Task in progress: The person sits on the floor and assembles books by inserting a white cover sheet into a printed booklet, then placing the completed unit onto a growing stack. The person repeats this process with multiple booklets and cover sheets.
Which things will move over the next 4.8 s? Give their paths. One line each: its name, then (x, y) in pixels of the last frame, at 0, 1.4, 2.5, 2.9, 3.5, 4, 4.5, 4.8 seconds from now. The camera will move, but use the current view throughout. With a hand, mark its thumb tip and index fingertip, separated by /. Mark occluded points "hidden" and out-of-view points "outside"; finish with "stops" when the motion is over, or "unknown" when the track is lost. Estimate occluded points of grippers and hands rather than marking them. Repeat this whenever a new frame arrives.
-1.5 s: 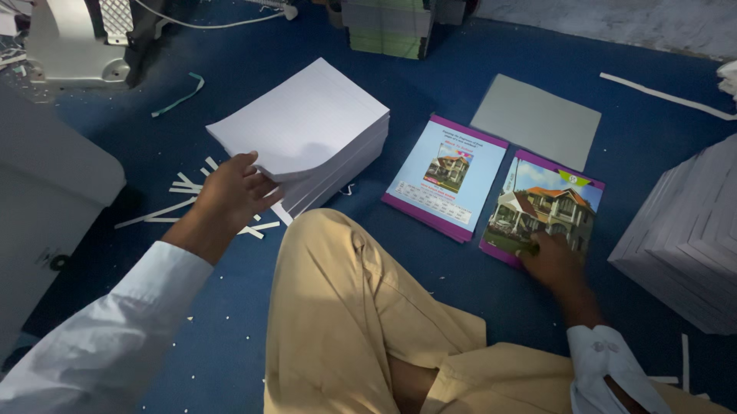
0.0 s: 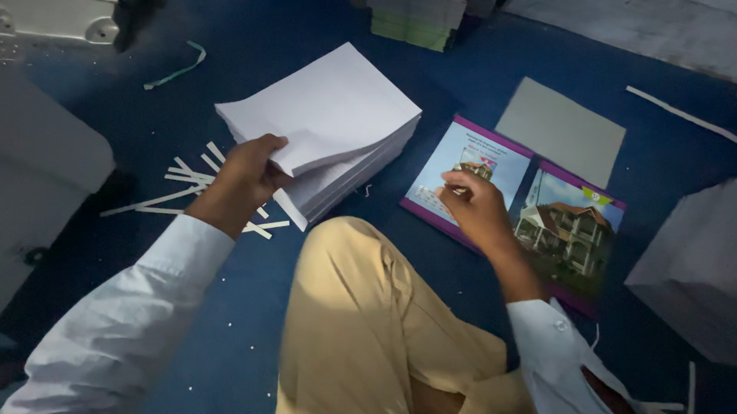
bundle of white ruled pages: (320, 109) (531, 171) (655, 234) (661, 242) (640, 212) (599, 179) (541, 213) (522, 222)
left hand: (280, 137)/(280, 146) (476, 183)/(466, 166) (684, 335)/(726, 303) (715, 372)/(736, 321) (642, 326)/(679, 250) (541, 189)/(526, 160) (502, 211)/(489, 188) (486, 219)/(477, 201)
right hand: (439, 193)/(443, 178) (552, 195)/(548, 191) (540, 244)/(515, 236) (543, 249)/(517, 241) (585, 225)/(554, 217) (615, 204)/(583, 206) (560, 223)/(560, 221) (545, 234)/(555, 223)

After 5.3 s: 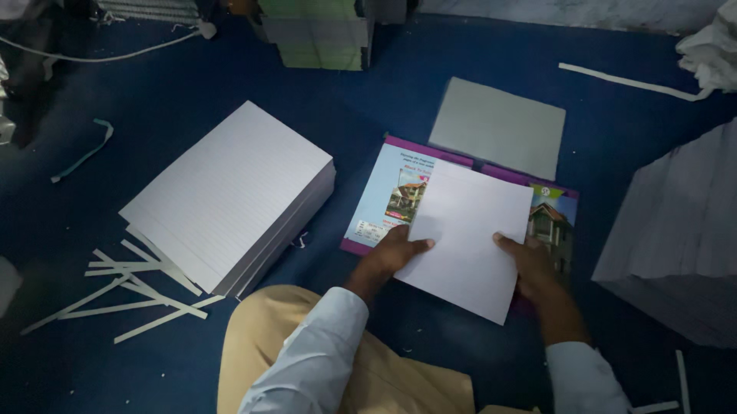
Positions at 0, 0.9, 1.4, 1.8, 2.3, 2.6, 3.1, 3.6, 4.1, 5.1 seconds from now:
bundle of white ruled pages: (465, 238) (468, 230) (468, 233) (460, 227) (435, 219) (438, 210) (441, 211) (446, 210) (446, 212) (435, 229)
purple-edged front cover with house photo: (547, 230) (547, 230) (547, 230) (547, 230) (547, 230) (547, 230) (547, 230) (536, 254) (577, 245) (537, 205)
left hand: (432, 242)/(424, 234) (430, 236)/(424, 234) (433, 236)/(428, 221) (431, 227)/(418, 215) (411, 227)/(403, 203) (412, 222)/(404, 200) (415, 224)/(406, 196) (418, 224)/(405, 199) (420, 224)/(406, 204) (423, 235)/(417, 217)
right hand: (495, 237)/(499, 233) (495, 241)/(491, 241) (484, 253)/(495, 248) (480, 249)/(500, 238) (459, 243)/(468, 231) (493, 227)/(493, 234) (530, 262)/(570, 272) (555, 253)/(577, 267) (619, 238)/(628, 226) (565, 223)/(575, 210)

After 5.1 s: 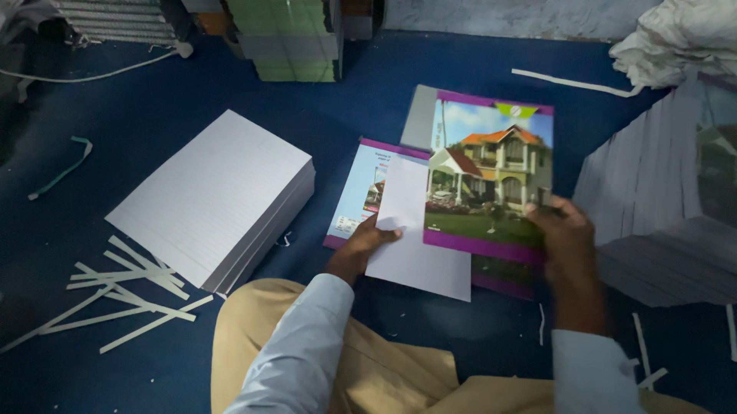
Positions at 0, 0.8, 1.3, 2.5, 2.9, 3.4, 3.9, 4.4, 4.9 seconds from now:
bundle of white ruled pages: (415, 228) (414, 270) (422, 285) hidden hidden hidden hidden hidden (454, 271)
purple-edged front cover with house photo: (488, 175) (444, 224) (431, 226) (427, 231) (427, 231) (426, 230) (435, 220) (450, 214) (481, 204)
left hand: (403, 234)/(397, 218) (394, 224)/(399, 219) (384, 211)/(399, 219) (382, 211)/(397, 219) (382, 210)/(395, 219) (402, 225)/(403, 218) (405, 224)/(407, 206) (415, 219)/(415, 203) (397, 192)/(417, 201)
right hand: (529, 210)/(537, 198) (477, 239)/(481, 234) (469, 246)/(474, 246) (458, 253)/(475, 258) (456, 254)/(478, 252) (452, 253)/(473, 263) (471, 233)/(490, 230) (475, 231)/(474, 224) (500, 219)/(498, 216)

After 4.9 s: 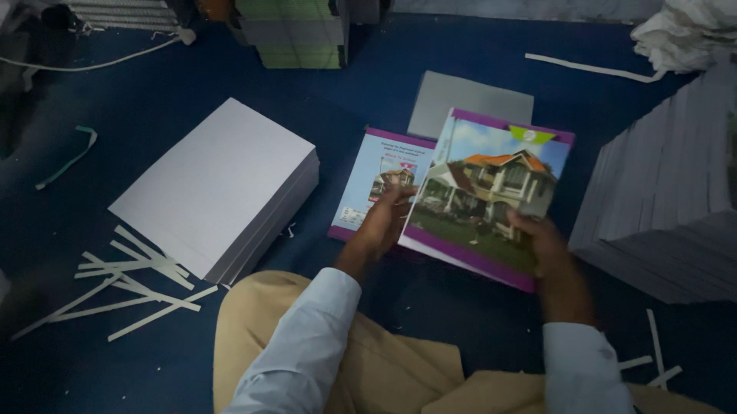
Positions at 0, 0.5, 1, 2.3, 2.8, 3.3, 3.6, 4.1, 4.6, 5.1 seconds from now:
bundle of white ruled pages: (461, 263) (471, 243) (473, 242) (470, 216) (464, 234) (467, 274) (467, 276) hidden hidden hidden
purple-edged front cover with house photo: (489, 195) (511, 186) (516, 185) (542, 174) (520, 183) (482, 206) (474, 214) (469, 220) (469, 217) (462, 219)
light blue back cover with white reverse: (386, 184) (386, 184) (387, 190) (414, 187) (428, 213) (412, 213) (409, 209) (409, 201) (408, 195) (408, 182)
left hand: (402, 182)/(423, 192) (417, 258)/(412, 219) (404, 262)/(407, 243) (373, 193)/(364, 187) (400, 224)/(397, 216) (395, 229)/(395, 227) (393, 232)/(389, 234) (415, 228)/(409, 236) (416, 212)/(399, 225) (418, 220)/(402, 227)
right hand: (508, 210)/(507, 207) (529, 208)/(523, 203) (532, 203)/(525, 206) (547, 198)/(532, 195) (528, 205)/(521, 205) (496, 226)/(510, 214) (493, 229)/(493, 219) (489, 233)/(490, 230) (492, 230)/(493, 229) (481, 228)/(494, 227)

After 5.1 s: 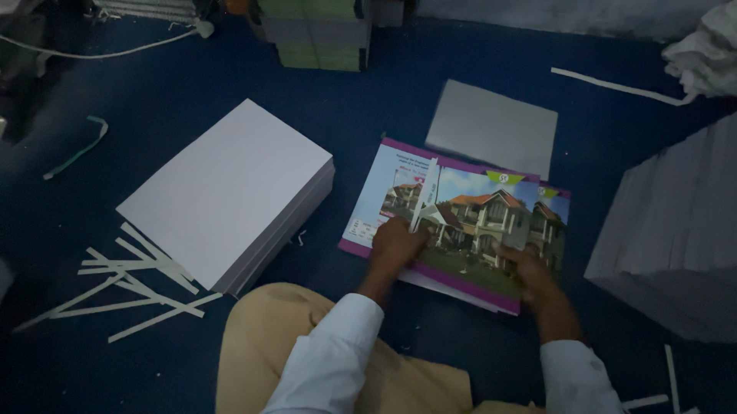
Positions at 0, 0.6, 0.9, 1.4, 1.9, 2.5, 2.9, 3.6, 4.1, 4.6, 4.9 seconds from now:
purple-edged front cover with house photo: (474, 232) (472, 235) (472, 234) (466, 234) (462, 234) (460, 235) (458, 237) (459, 242) (459, 244) (463, 245) (463, 239)
clear plastic sheet: (493, 128) (493, 128) (493, 128) (493, 128) (493, 128) (493, 128) (493, 128) (493, 128) (497, 117) (516, 100) (530, 101)
left hand: (430, 231)/(412, 236) (428, 229)/(431, 221) (426, 228)/(427, 219) (424, 237)/(428, 215) (421, 236)/(420, 211) (428, 235)/(428, 223) (428, 239)/(429, 227) stops
right hand: (493, 244)/(506, 242) (491, 247)/(493, 247) (489, 247)/(489, 243) (487, 246)/(491, 244) (480, 253)/(502, 255) (481, 257)/(502, 261) (508, 197)/(526, 219) (495, 165)/(552, 171) (496, 171)/(525, 181) (530, 133)/(546, 124) (571, 121)/(597, 109)

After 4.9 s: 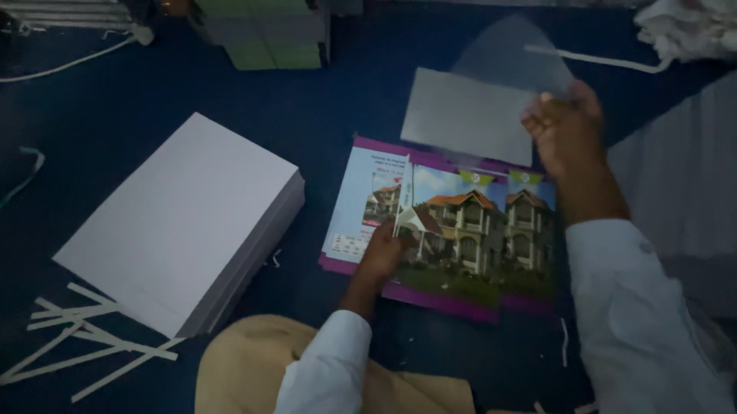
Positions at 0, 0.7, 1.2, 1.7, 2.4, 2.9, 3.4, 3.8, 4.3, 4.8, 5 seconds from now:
bundle of white ruled pages: hidden hidden hidden hidden hidden hidden (502, 91) (487, 123) (491, 130) stops
purple-edged front cover with house photo: (449, 233) (453, 228) (448, 226) (446, 228) (444, 231) (461, 216) (485, 178) (473, 186) (476, 190) stops
clear plastic sheet: (507, 90) (456, 237) (449, 236) (446, 238) (445, 237) (462, 223) (487, 184) (475, 191) stops
left hand: (415, 236)/(417, 224) (405, 223)/(411, 224) (397, 209)/(405, 214) (410, 222)/(410, 220) (412, 233)/(409, 221) (425, 223)/(424, 205) (423, 192)/(417, 173) (418, 198)/(403, 173) (424, 192)/(394, 159) (430, 194)/(406, 163) (427, 194)/(395, 157)
right hand: (548, 100)/(573, 84) (498, 223)/(506, 201) (483, 231)/(504, 193) (481, 228)/(496, 193) (468, 232)/(486, 194) (493, 218)/(493, 206) (496, 195)/(509, 177) (490, 205)/(513, 180) (498, 200)/(510, 186) stops

